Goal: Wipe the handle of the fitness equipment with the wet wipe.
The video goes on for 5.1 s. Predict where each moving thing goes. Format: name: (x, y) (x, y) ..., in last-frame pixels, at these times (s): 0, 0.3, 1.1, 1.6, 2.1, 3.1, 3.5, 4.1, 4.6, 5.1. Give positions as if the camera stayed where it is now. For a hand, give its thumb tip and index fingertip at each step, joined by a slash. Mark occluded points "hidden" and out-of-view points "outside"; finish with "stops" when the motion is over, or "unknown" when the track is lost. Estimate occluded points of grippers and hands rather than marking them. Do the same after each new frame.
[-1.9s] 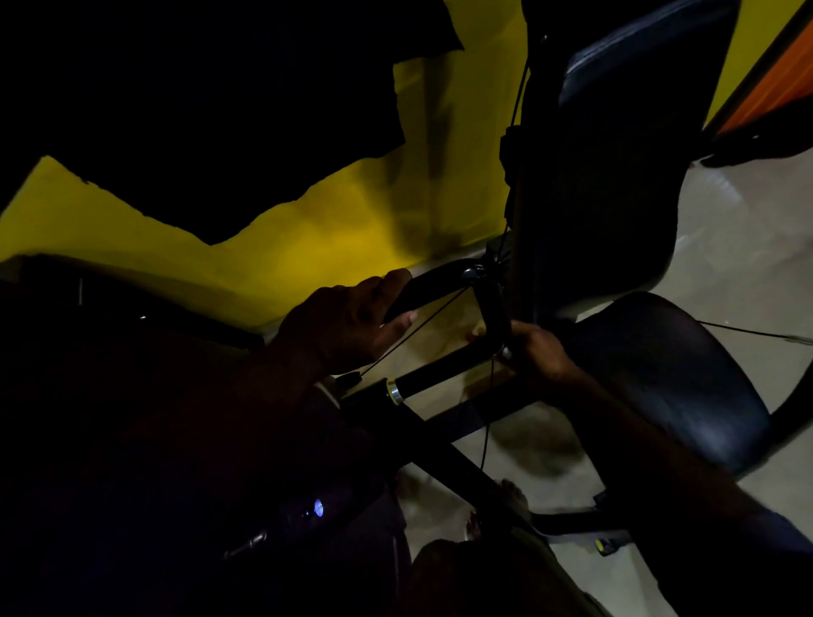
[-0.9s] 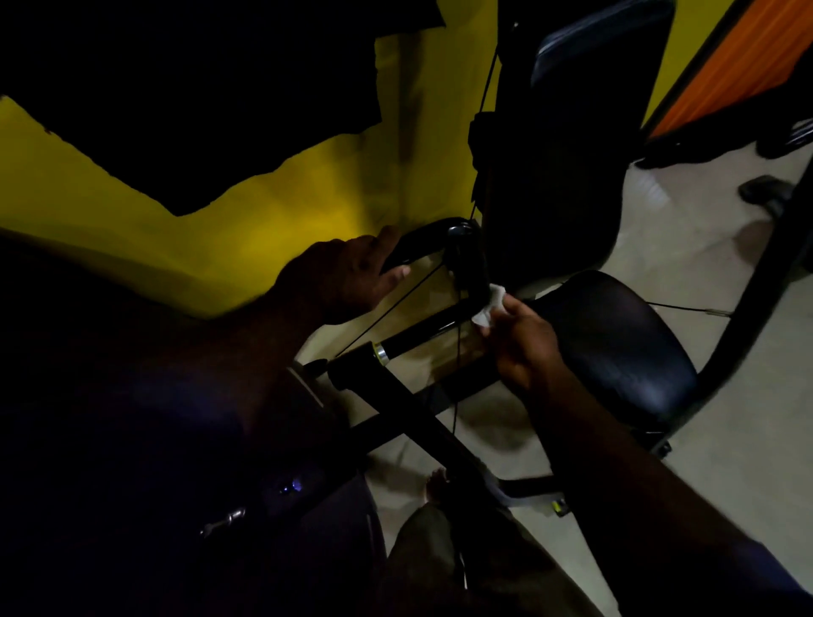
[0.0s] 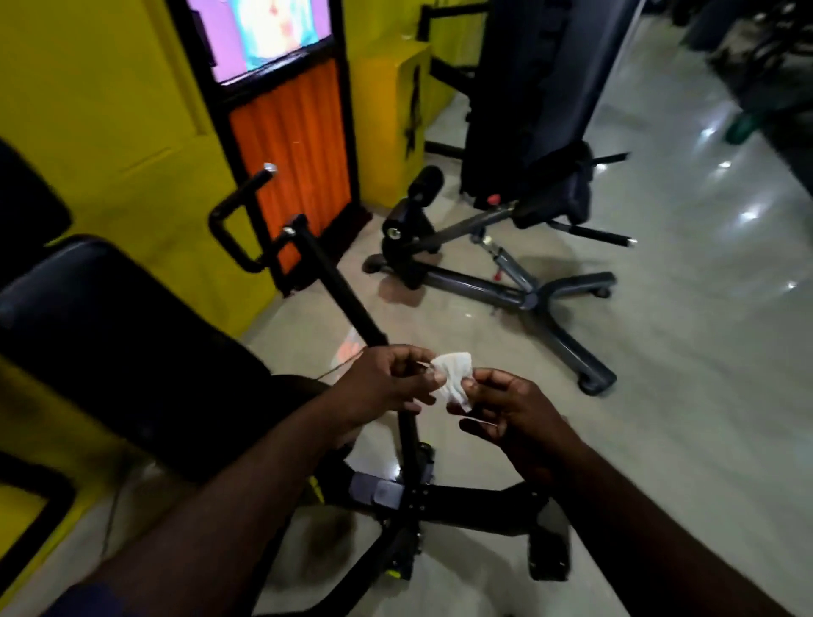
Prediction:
white wet wipe: (453, 378) (623, 387) (743, 309) (656, 233) (551, 185) (318, 156) (258, 161) (271, 176) (254, 166) (264, 164)
left hand: (440, 380)/(436, 366) (604, 380)/(597, 368) (726, 306)/(731, 313) (645, 235)/(638, 227) (550, 190)/(545, 182) (309, 161)/(303, 166) (263, 173)/(246, 176) (264, 197)/(245, 183) (258, 184)/(245, 185) (257, 190)/(245, 186)
right hand: (464, 384)/(456, 379) (656, 395)/(643, 394) (778, 282)/(750, 290) (667, 228)/(662, 215) (556, 188)/(547, 179) (309, 150)/(304, 147) (270, 162)/(256, 159) (265, 170)/(266, 181) (275, 172)/(256, 169) (274, 153)/(268, 171)

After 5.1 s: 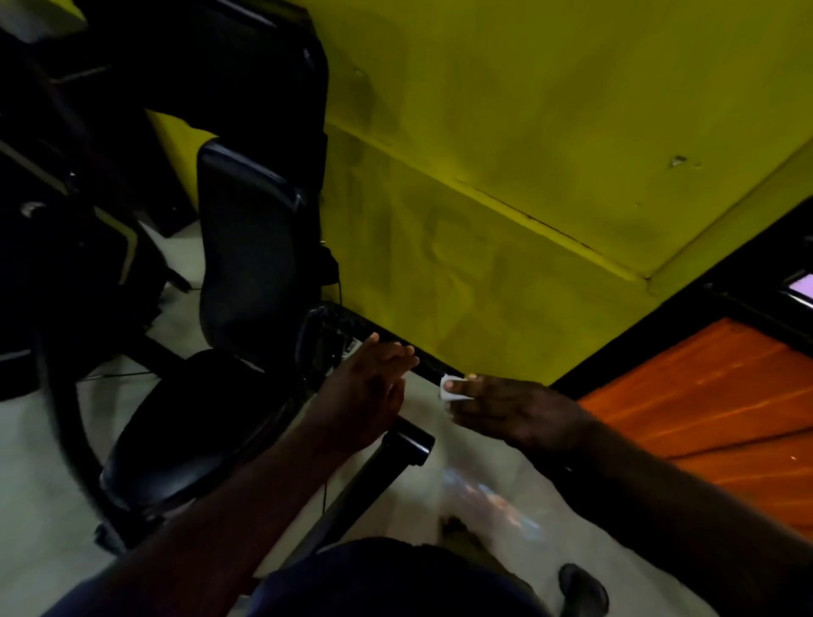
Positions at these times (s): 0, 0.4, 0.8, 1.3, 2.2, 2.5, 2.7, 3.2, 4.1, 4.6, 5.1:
white wet wipe: (452, 389) (475, 395) (487, 382) (433, 376) (341, 332) (393, 372) (387, 369) (424, 374) (411, 382) (448, 371) (371, 326)
left hand: (397, 378)/(410, 356) (409, 382)/(415, 353) (423, 433)/(405, 408) (457, 408)/(435, 394) (471, 397)/(451, 397) (467, 401)/(456, 400) (468, 401)/(459, 403) (469, 402)/(438, 389) (468, 401)/(412, 387) (468, 403)/(409, 390) (418, 360)/(369, 348)
right hand: (478, 411)/(452, 398) (476, 381)/(463, 380) (494, 368)/(483, 370) (466, 355)/(441, 381) (349, 317)/(344, 324) (403, 375)/(410, 373) (387, 360)/(399, 359) (449, 384)/(435, 389) (430, 367)/(414, 369) (444, 361)/(427, 366) (388, 318)/(372, 330)

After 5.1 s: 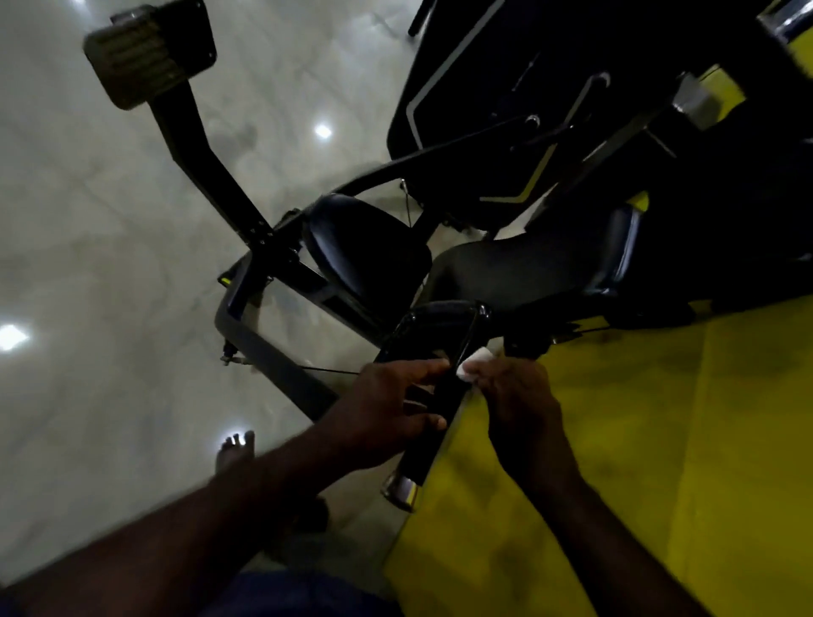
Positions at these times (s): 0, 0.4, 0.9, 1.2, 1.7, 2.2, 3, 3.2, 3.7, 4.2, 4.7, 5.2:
white wet wipe: (475, 364) (466, 300) (430, 305) (470, 312) (449, 305) (428, 301) (492, 311) (483, 307) (490, 328) (476, 290) (492, 302) (410, 325)
left hand: (440, 422)/(450, 362) (453, 375)/(461, 335) (463, 369)/(462, 330) (454, 373)/(460, 334) (455, 371)/(455, 340) (451, 373)/(454, 339) (449, 373)/(451, 344) (449, 371)/(452, 346) (400, 342)/(409, 332) (431, 300)/(457, 287) (401, 287)/(445, 292) (388, 279)/(427, 287)
right hand: (488, 383)/(470, 366) (473, 295)/(460, 297) (434, 306)/(429, 305) (480, 308)/(472, 314) (459, 307)/(450, 314) (432, 302)/(428, 303) (497, 312)/(485, 306) (488, 311)/(475, 305) (491, 325)/(489, 326) (477, 288)/(478, 285) (470, 335)/(471, 308) (401, 334)/(411, 325)

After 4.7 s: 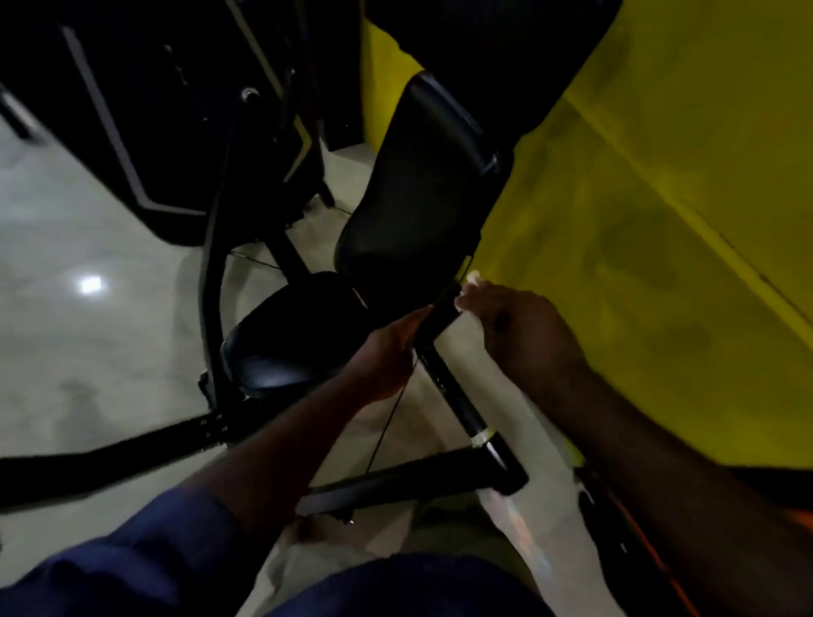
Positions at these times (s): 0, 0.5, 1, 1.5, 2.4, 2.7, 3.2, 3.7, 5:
white wet wipe: (470, 285) (440, 364) (461, 414) (477, 426) (435, 352) (471, 417) (461, 422) (444, 412) (429, 359)
left hand: (397, 354)/(421, 312) (379, 359)/(403, 324) (418, 333)/(432, 308) (500, 336)/(523, 321) (545, 370)/(539, 365) (548, 371)/(540, 365) (548, 370)/(540, 363) (547, 369)/(540, 361) (544, 370)/(532, 352)
right hand: (491, 323)/(466, 308) (444, 377)/(440, 364) (461, 431)/(450, 416) (474, 458)/(464, 432) (432, 385)/(436, 366) (465, 445)/(467, 421) (452, 414)/(464, 412) (445, 396)/(454, 395) (438, 386)/(444, 369)

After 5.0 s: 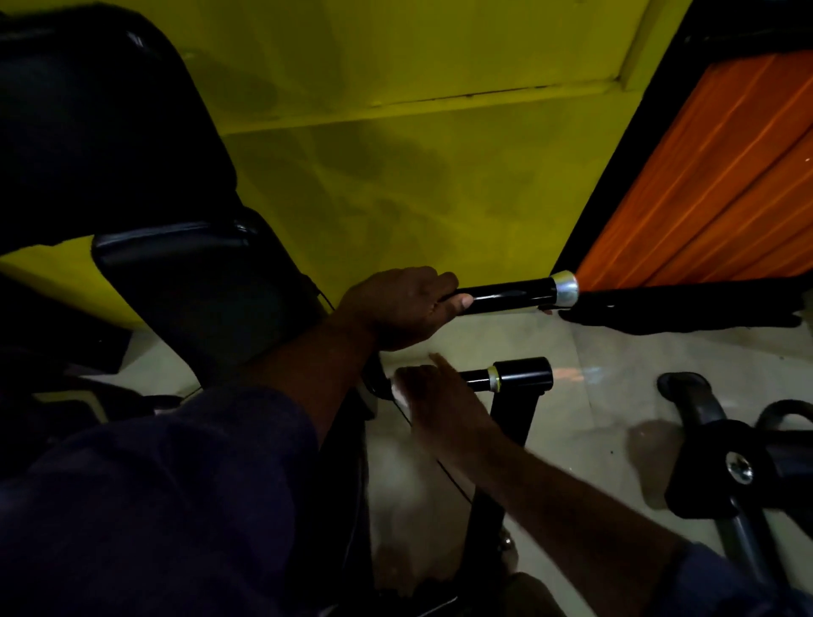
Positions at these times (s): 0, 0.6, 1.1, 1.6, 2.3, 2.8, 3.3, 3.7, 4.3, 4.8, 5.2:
white wet wipe: (399, 394) (421, 388) (418, 388) (436, 387) (523, 283) (537, 280) (557, 306) (592, 414) outside hidden outside
left hand: (463, 299)/(441, 298) (465, 301)/(441, 299) (466, 300)/(443, 297) (465, 299)/(442, 299) (468, 304)/(444, 293) (466, 305)/(440, 294) (465, 305)/(439, 294) (479, 307)/(479, 277) outside unknown
right hand: (429, 400)/(415, 385) (454, 393)/(439, 379) (438, 398)/(421, 390) (463, 392)/(450, 389) (540, 289)/(531, 277) (551, 276)/(532, 274) (563, 314)/(557, 305) (602, 427)/(603, 402) outside unknown

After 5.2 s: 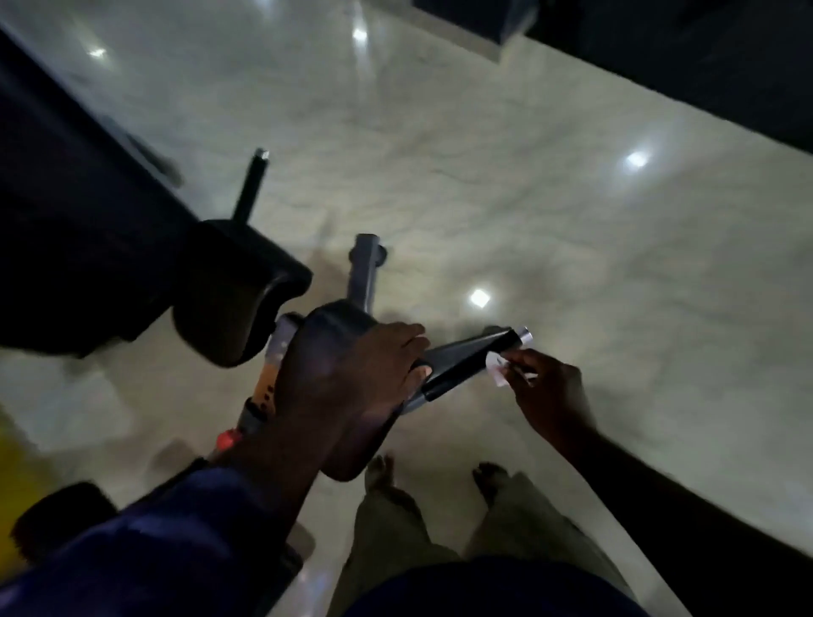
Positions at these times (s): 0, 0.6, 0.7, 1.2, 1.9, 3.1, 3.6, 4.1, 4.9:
white wet wipe: (498, 368) (465, 367) (439, 383) (500, 347) (496, 348) (528, 326) (525, 346) (515, 356) (427, 393)
right hand: (504, 364)/(502, 353) (461, 384)/(459, 369) (442, 400)/(438, 382) (488, 365)/(483, 353) (503, 365)/(496, 352) (516, 342)/(524, 330) (511, 350)/(500, 355) (514, 353)/(508, 346) (433, 402)/(430, 387)

